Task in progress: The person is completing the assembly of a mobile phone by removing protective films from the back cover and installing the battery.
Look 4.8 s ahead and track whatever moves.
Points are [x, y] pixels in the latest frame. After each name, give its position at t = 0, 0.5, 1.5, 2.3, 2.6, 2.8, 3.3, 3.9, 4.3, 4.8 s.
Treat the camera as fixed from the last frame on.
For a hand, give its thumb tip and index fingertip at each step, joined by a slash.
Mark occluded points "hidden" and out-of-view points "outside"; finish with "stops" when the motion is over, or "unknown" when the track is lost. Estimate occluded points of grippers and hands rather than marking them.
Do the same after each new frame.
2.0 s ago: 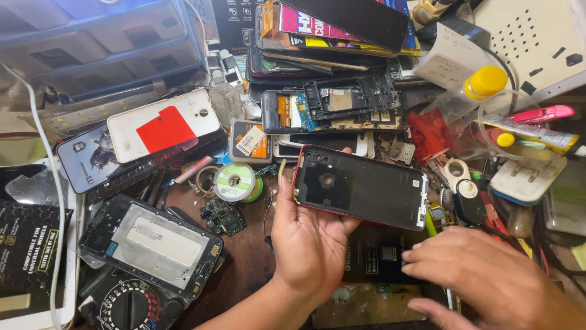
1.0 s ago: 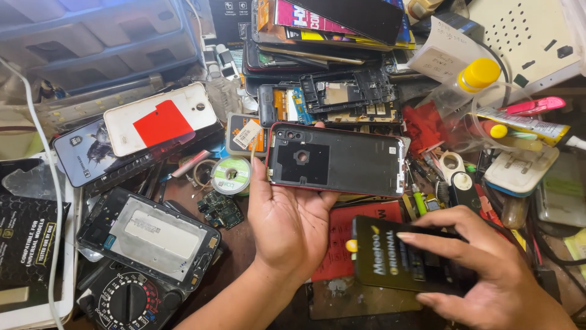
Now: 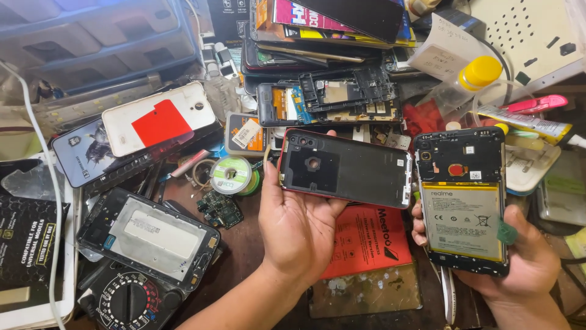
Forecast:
red phone back cover: [345, 169] [346, 169] [348, 176] [351, 178] [350, 179] [351, 179] [348, 184] [352, 187] [367, 198] [370, 197]
phone body with Meetoo screen film: [461, 200] [459, 199] [359, 178] [357, 181] [356, 182] [356, 182] [353, 187] [356, 189] [371, 201] [374, 200]
left hand: [267, 164]/[315, 136] [269, 163]/[315, 136] [282, 171]/[321, 148] [282, 170]/[324, 143] [280, 172]/[325, 145] [297, 169]/[324, 146] [319, 168]/[327, 142] [323, 174]/[327, 153] [342, 183]/[352, 162] [346, 180]/[355, 161]
right hand: [513, 208]/[438, 182] [510, 208]/[437, 183] [359, 213]/[350, 160] [358, 219]/[347, 164] [355, 219]/[343, 165] [356, 220]/[342, 167] [349, 223]/[338, 169] [354, 221]/[341, 173] [373, 185]/[372, 153] [370, 177]/[377, 179]

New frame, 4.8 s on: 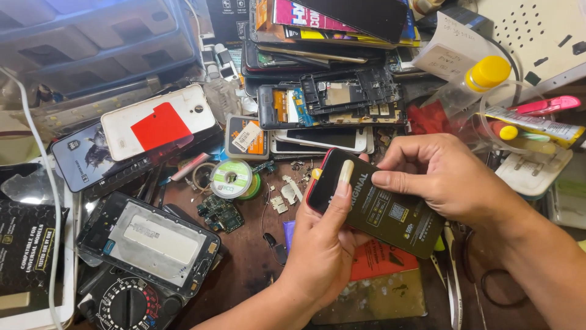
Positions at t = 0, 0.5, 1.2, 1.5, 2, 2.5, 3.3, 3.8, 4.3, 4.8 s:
red phone back cover: [373, 201] [368, 196] [381, 207] [374, 204] [378, 214] [370, 228] [354, 188] [347, 200] [344, 205] [344, 204]
phone body with Meetoo screen film: [376, 204] [368, 206] [377, 216] [371, 215] [375, 224] [363, 213] [345, 197] hidden hidden hidden
left hand: [347, 184]/[357, 164] [357, 191]/[369, 184] [366, 205]/[374, 197] [369, 209]/[376, 201] [403, 236]/[392, 218] [396, 240]/[389, 226] [295, 160]/[295, 149] [305, 171]/[299, 126] [288, 166]/[321, 126] [283, 165]/[318, 126]
right hand: [373, 180]/[380, 182] [376, 199]/[391, 193] [378, 208]/[387, 185] [378, 205]/[379, 196] [392, 222]/[378, 196] [398, 238]/[395, 210] [358, 223]/[364, 190] [382, 254]/[356, 224] [367, 238]/[337, 237] [360, 244]/[336, 232]

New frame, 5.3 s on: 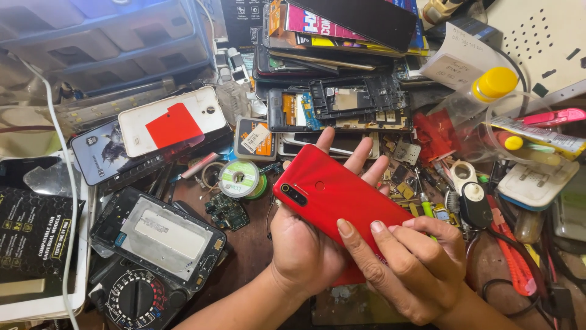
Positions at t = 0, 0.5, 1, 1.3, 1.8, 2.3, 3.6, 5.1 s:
red phone back cover: [346, 203] [361, 191] [388, 214] [385, 207] [396, 177] [367, 193] [382, 190] [349, 211]
phone body with Meetoo screen film: hidden hidden hidden hidden [389, 181] [365, 197] [388, 187] [349, 214]
left hand: [299, 166]/[329, 131] [285, 168]/[336, 149] [265, 182]/[336, 172] [272, 181]/[333, 172] [322, 168]/[336, 147] [305, 165]/[339, 156] [295, 167]/[353, 154] [357, 171]/[357, 156]
right hand: [365, 247]/[343, 229] [390, 215]/[395, 198] [423, 240]/[405, 228] [424, 219]/[408, 217] [407, 199]/[416, 180] [392, 214]/[395, 197] [409, 188]/[393, 165] [394, 196]/[387, 172]

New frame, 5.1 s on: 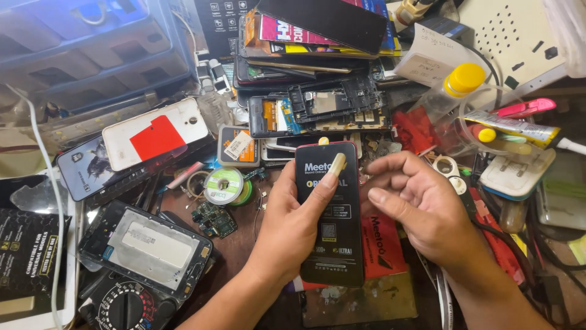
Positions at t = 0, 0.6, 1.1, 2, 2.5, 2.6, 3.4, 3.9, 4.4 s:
red phone back cover: [330, 212] [338, 220] [338, 222] [333, 220] [319, 202] [314, 199] [326, 191] stops
phone body with Meetoo screen film: [330, 215] [339, 223] [338, 224] [333, 222] [320, 205] [314, 201] [328, 193] [330, 194] [331, 196]
left hand: [334, 173]/[336, 157] [351, 185]/[349, 166] [352, 188]/[348, 164] [345, 188]/[343, 167] [313, 170]/[308, 156] [305, 169]/[298, 157] [251, 179]/[312, 147] [256, 180]/[316, 151] [256, 182]/[316, 155]
right hand: [375, 194]/[367, 172] [375, 194]/[371, 164] [376, 196]/[373, 167] [367, 214]/[367, 169] [352, 222]/[354, 166] [334, 245]/[345, 172] [347, 244]/[346, 159] [345, 235]/[352, 162] [340, 234]/[353, 169]

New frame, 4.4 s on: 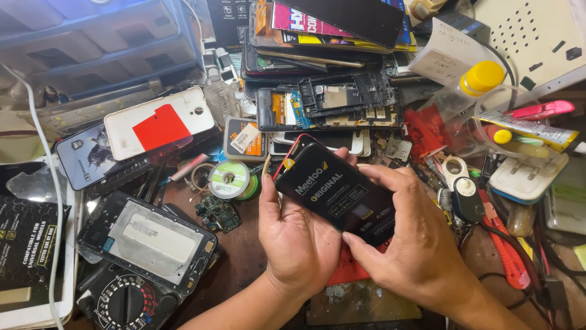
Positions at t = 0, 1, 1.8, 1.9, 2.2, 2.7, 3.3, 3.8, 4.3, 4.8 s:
red phone back cover: [336, 190] [323, 177] [321, 175] [321, 175] [321, 176] [324, 178] [328, 182] [337, 190] [356, 189] [357, 189]
phone body with Meetoo screen film: [343, 195] [410, 273] [387, 257] [384, 256] [379, 255] [378, 254] [390, 253] stops
tiny red side button: hidden [329, 165] [325, 163] [325, 163] [324, 163] [327, 165] [333, 169] [344, 178] [362, 178] [361, 178]
left hand: [265, 178]/[327, 152] [244, 170]/[287, 132] [238, 168]/[284, 129] [238, 168]/[285, 129] [239, 169]/[285, 129] [241, 167]/[298, 132] [247, 172]/[296, 135] [261, 176]/[303, 143] [265, 176]/[319, 149] [284, 171]/[330, 150]
right hand: [349, 234]/[367, 167] [427, 303]/[391, 234] [404, 296]/[375, 225] [402, 294]/[376, 225] [396, 291]/[366, 222] [397, 288]/[371, 223] [422, 248]/[421, 211] [377, 174]/[375, 161] [391, 167]/[388, 161] [392, 162]/[392, 157]

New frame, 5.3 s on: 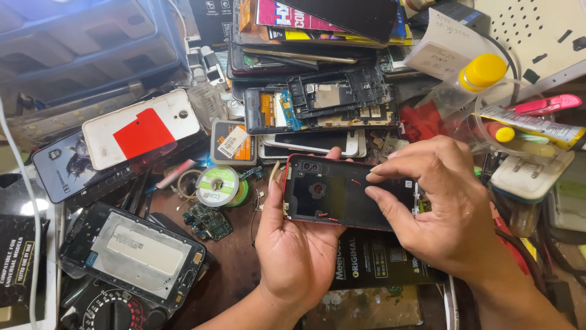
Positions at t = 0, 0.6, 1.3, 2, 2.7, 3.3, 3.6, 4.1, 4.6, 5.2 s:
red phone back cover: [350, 193] [349, 196] [356, 203] [357, 206] [358, 207] [361, 206] stops
tiny red side button: [356, 182] [355, 184] [358, 170] [353, 161] [353, 159] [362, 157] [358, 159] [361, 158] hidden hidden
left hand: [276, 179]/[313, 155] [282, 189]/[304, 167] [291, 188]/[323, 165] [297, 189]/[324, 171] [295, 188]/[329, 167] [301, 191]/[335, 166] [297, 186]/[341, 165] [301, 189]/[328, 166] [301, 186]/[334, 170] [297, 184]/[338, 161]
right hand: [368, 186]/[380, 171] [362, 186]/[373, 165] [367, 177]/[382, 160] [360, 168]/[367, 164] [359, 175]/[368, 160] [369, 173]/[380, 153] [366, 173]/[371, 156] [367, 169]/[371, 155] [367, 172]/[360, 166] [370, 170]/[371, 160]

